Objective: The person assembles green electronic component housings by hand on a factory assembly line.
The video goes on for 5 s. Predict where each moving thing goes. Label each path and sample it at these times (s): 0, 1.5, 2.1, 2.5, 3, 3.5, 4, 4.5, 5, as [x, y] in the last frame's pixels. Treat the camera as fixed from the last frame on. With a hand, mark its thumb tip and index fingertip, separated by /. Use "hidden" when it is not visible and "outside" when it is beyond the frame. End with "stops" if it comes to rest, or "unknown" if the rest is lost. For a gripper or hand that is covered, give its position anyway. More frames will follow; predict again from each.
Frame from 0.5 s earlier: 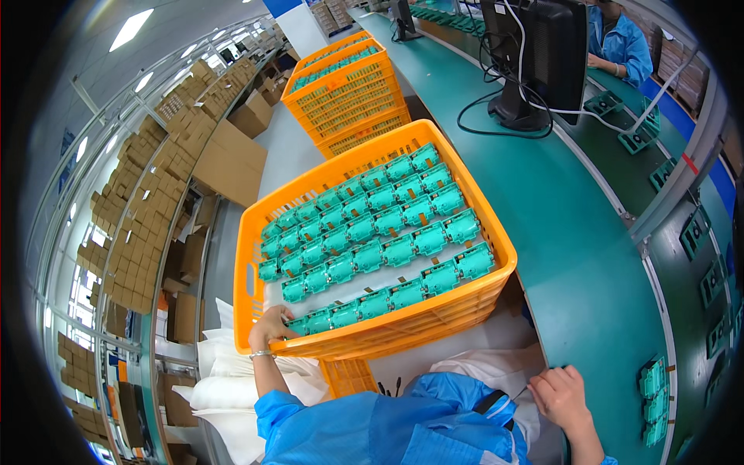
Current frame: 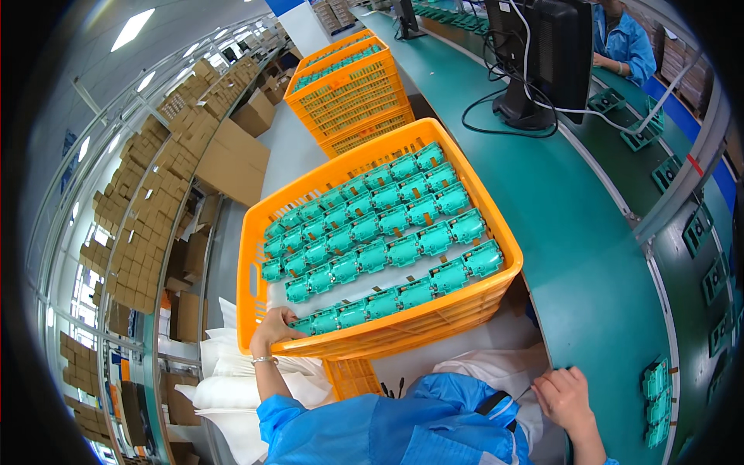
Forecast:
pair of green plastic housings: [658, 393] [658, 393] [658, 393] [658, 393] [648, 386] [585, 269] [261, 287] [271, 293] [271, 308]
left hand: [304, 338]/[293, 323] [308, 344]/[298, 324] [330, 296]/[321, 271] [602, 398]/[630, 385] [629, 410]/[663, 378] [565, 308]/[585, 238] [265, 303]/[251, 277] [271, 308]/[261, 281] [292, 326]/[277, 313]
right hand: [536, 388]/[539, 385] [539, 391]/[544, 385] [524, 404]/[532, 402] [498, 413]/[503, 406] [500, 416]/[505, 410] [516, 422]/[524, 423] stops

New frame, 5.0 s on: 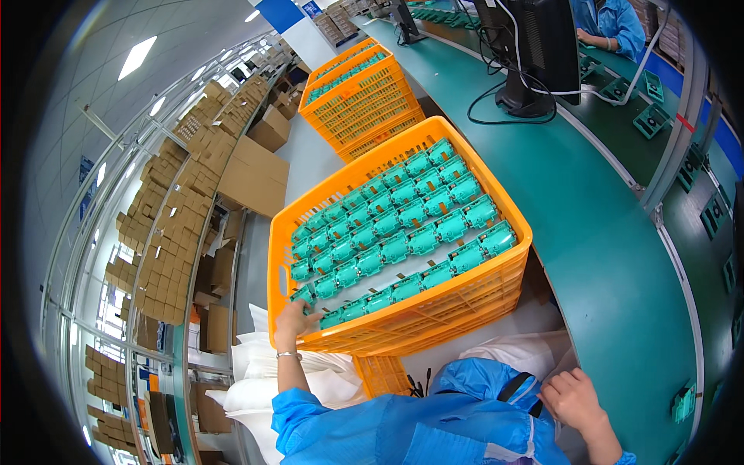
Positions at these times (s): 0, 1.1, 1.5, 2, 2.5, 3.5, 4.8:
left hand: [322, 318]/[307, 308] [330, 296]/[323, 297] [375, 294]/[369, 317] [369, 287]/[365, 310] [361, 288]/[358, 311] [383, 327]/[380, 334] [403, 319]/[400, 329]
right hand: [543, 395]/[551, 397] [551, 385]/[556, 381] [617, 339]/[621, 330] [617, 331]/[622, 323] [611, 340]/[616, 331] [587, 366]/[609, 352] [592, 277]/[601, 252]

